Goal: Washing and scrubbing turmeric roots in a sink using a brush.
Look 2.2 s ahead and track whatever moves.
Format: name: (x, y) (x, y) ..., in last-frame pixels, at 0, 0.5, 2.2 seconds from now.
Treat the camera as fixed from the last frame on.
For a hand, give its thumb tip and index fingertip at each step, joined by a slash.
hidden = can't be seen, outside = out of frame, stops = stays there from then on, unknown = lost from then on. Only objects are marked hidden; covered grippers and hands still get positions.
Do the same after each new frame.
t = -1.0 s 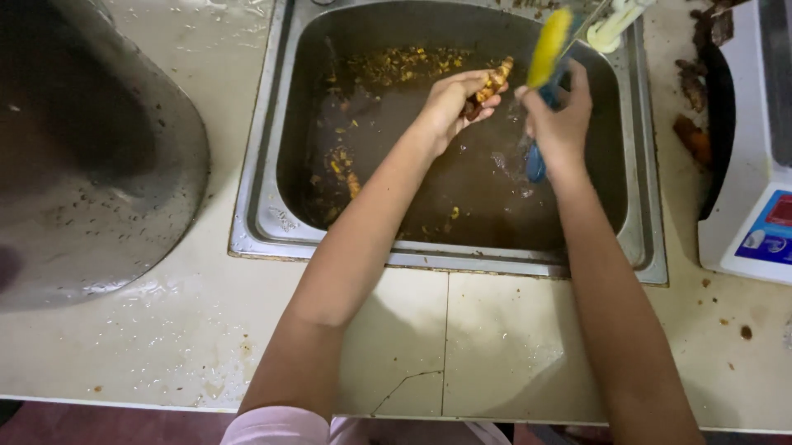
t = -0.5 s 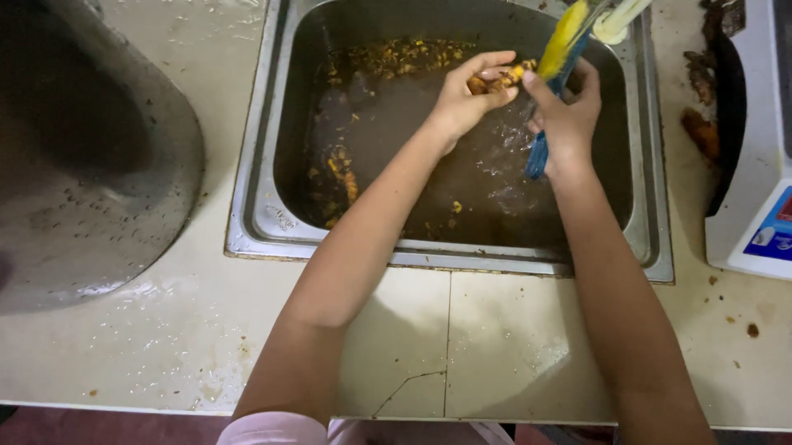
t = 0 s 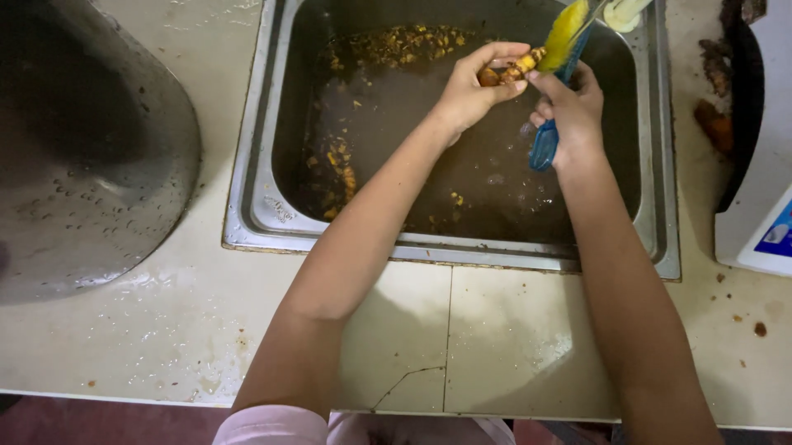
left hand: (525, 86)/(529, 52) (507, 64)/(515, 56) unknown
right hand: (532, 73)/(553, 62) (538, 75)/(564, 54) (554, 59)/(532, 80)

